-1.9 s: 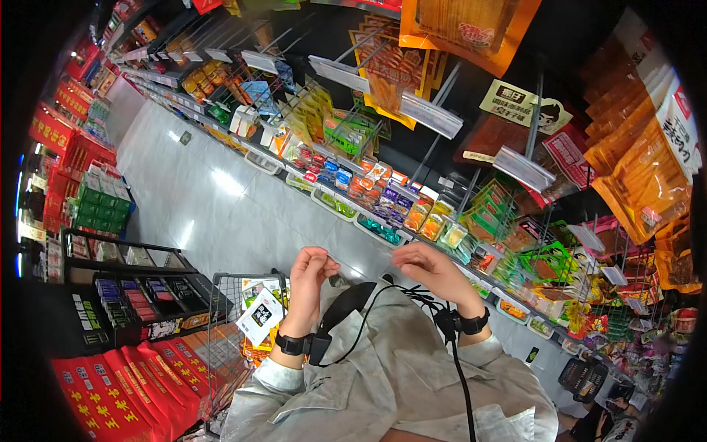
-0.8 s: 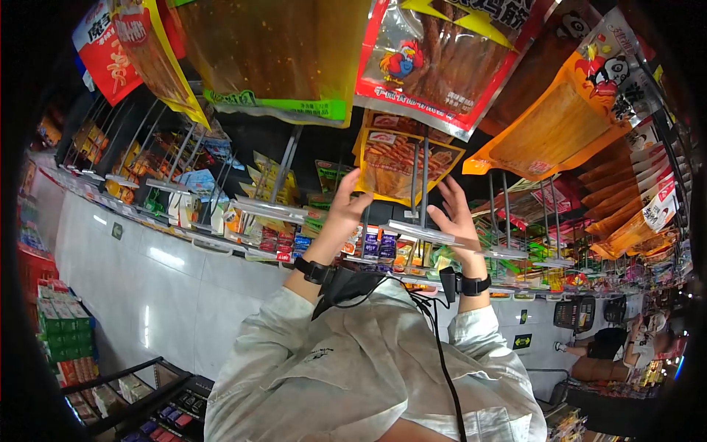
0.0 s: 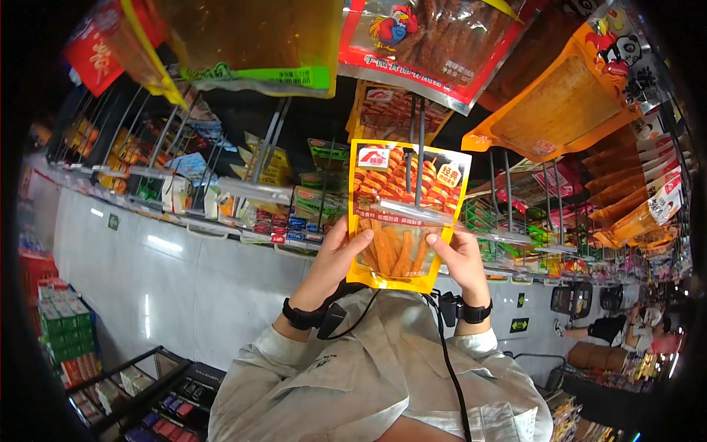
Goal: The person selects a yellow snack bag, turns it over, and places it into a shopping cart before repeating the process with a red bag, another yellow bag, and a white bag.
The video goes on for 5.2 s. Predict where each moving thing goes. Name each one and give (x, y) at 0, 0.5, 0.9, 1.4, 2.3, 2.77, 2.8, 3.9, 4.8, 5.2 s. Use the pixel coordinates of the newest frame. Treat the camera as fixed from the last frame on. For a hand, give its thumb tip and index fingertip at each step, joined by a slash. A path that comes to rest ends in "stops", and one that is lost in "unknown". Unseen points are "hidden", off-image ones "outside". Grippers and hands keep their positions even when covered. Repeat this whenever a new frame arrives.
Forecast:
yellow spicy gluten snack bag: (402, 215) (397, 253) (379, 310) (337, 367) (369, 384) (392, 399) (392, 398) (330, 421) stops
left hand: (369, 231)/(371, 211) (379, 282)/(376, 261) (377, 352)/(374, 341) (373, 408)/(393, 388) (395, 438)/(427, 412) (430, 441)/(450, 414) outside/(450, 417) outside (413, 414)/(417, 413) (455, 384)/(458, 382)
right hand: (428, 240)/(427, 224) (436, 273)/(427, 256) (428, 323)/(413, 313) (417, 386)/(401, 382) (428, 424)/(420, 424) (448, 416)/(441, 415) (448, 417)/(442, 415) outside (477, 392)/(471, 386) (489, 366)/(483, 361)

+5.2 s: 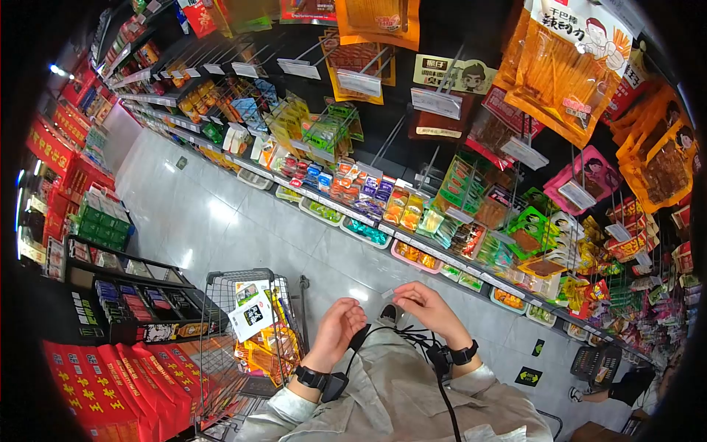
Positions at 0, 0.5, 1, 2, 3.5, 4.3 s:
yellow spicy gluten snack bag: (359, 69) (359, 69) (359, 69) (359, 69) (311, 109) (235, 191)
left hand: (349, 303)/(354, 303) (322, 264)/(327, 264) (258, 217)/(262, 216) (317, 89)/(321, 85) (285, 133)/(283, 128) (231, 215)/(244, 208)
right hand: (400, 302)/(395, 293) (353, 273)/(349, 265) (318, 201)/(319, 193) (364, 92)/(384, 79) (320, 136)/(318, 123) (275, 202)/(271, 199)

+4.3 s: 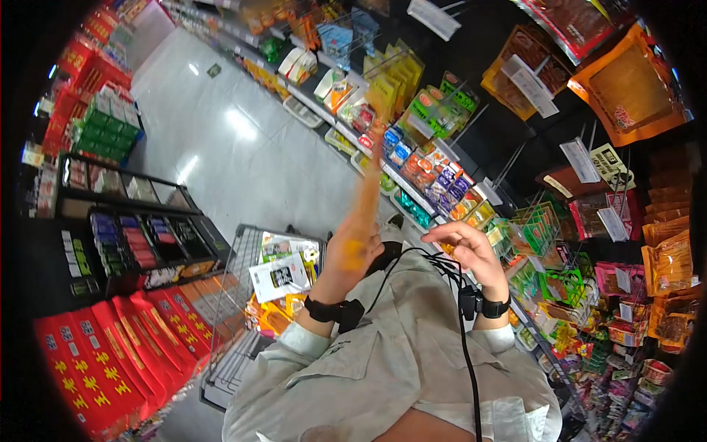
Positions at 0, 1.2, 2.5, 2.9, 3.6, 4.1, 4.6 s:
yellow spicy gluten snack bag: (367, 188) (401, 314) (348, 369) (311, 360) (290, 324) (289, 317) (289, 317)
left hand: (349, 219)/(371, 214) (433, 380)/(458, 376) outside outside/(295, 430) (277, 418)/(276, 410) (310, 431)/(310, 428) (354, 419)/(357, 416)
right hand: (452, 252)/(435, 235) (460, 374)/(452, 356) outside (311, 423)/(303, 416) (290, 391)/(282, 378) (348, 433)/(341, 421) (413, 415)/(411, 404)

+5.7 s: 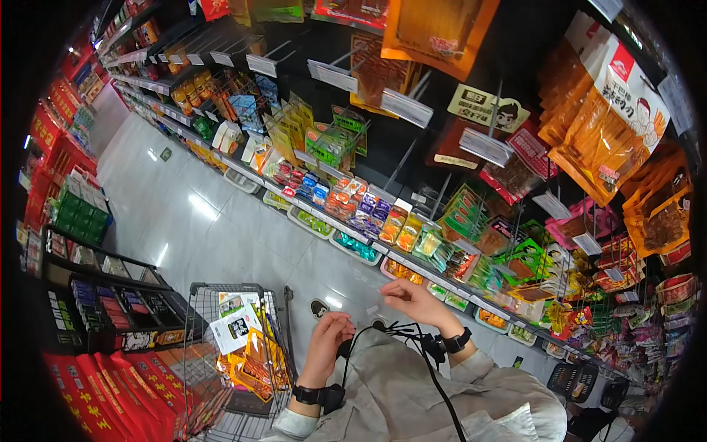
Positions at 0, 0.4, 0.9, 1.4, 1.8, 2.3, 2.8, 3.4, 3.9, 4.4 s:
yellow spicy gluten snack bag: (381, 72) (381, 72) (381, 72) (381, 72) (385, 86) (363, 115) (360, 157) (329, 197) (281, 243) (267, 291)
left hand: (342, 319)/(348, 318) (267, 260)/(272, 257) (259, 188)/(263, 187) (278, 147)/(283, 146) (272, 146)/(276, 145) (270, 145)/(281, 142) (296, 158)/(307, 154) (297, 217)/(300, 215) (272, 275)/(274, 268) (248, 374)/(249, 360)
right hand: (388, 301)/(384, 291) (357, 223)/(356, 213) (368, 127)/(373, 115) (386, 91)/(399, 79) (373, 91)/(383, 81) (352, 103)/(364, 92) (333, 127)/(340, 114) (344, 163)/(344, 139) (305, 239)/(303, 236) (273, 346)/(269, 338)

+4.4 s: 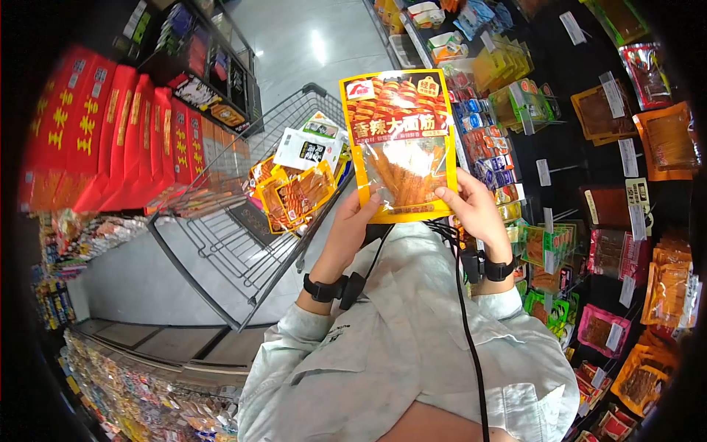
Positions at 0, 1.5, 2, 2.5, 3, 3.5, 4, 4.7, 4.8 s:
yellow spicy gluten snack bag: (401, 146) (320, 192) (298, 193) stops
left hand: (376, 195)/(381, 184) (293, 184)/(293, 173) (275, 183)/(270, 176) (300, 220)/(311, 213) (366, 264)/(374, 261) (462, 317)/(466, 318) (505, 341)/(504, 343) (517, 247)/(518, 249) (512, 238)/(514, 239)
right hand: (439, 192)/(435, 182) (341, 154)/(335, 142) (343, 130)/(336, 118) (372, 236)/(370, 216) (435, 314)/(439, 294) (490, 357)/(495, 344) (514, 360)/(518, 352) (564, 315)/(567, 307) (572, 307)/(574, 300)

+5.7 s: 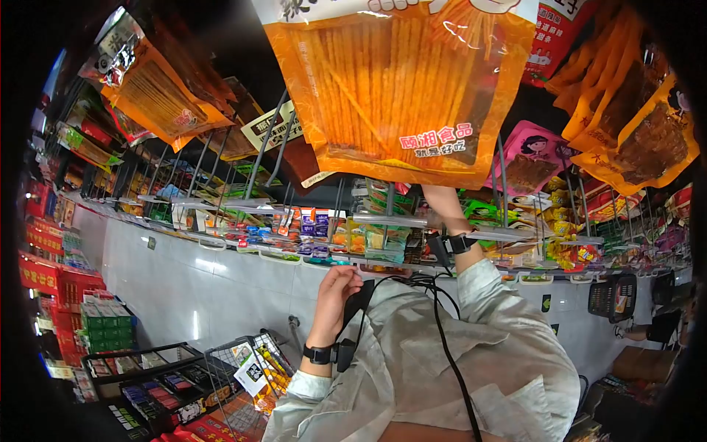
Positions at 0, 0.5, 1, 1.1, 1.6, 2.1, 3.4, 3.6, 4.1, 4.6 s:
red and clear skewer snack bag: (400, 190) (401, 225) (392, 254) (389, 258) (362, 328) (369, 364) outside outside outside outside
left hand: (347, 274)/(353, 270) (364, 262)/(359, 242) (361, 302)/(357, 290) (357, 310)/(352, 298) (342, 371)/(338, 362) (356, 406)/(352, 397) outside outside outside outside
right hand: (416, 175)/(417, 165) (432, 216)/(437, 213) (425, 274)/(430, 268) (420, 287)/(426, 281) (379, 367)/(385, 350) (390, 399)/(393, 384) outside outside outside outside

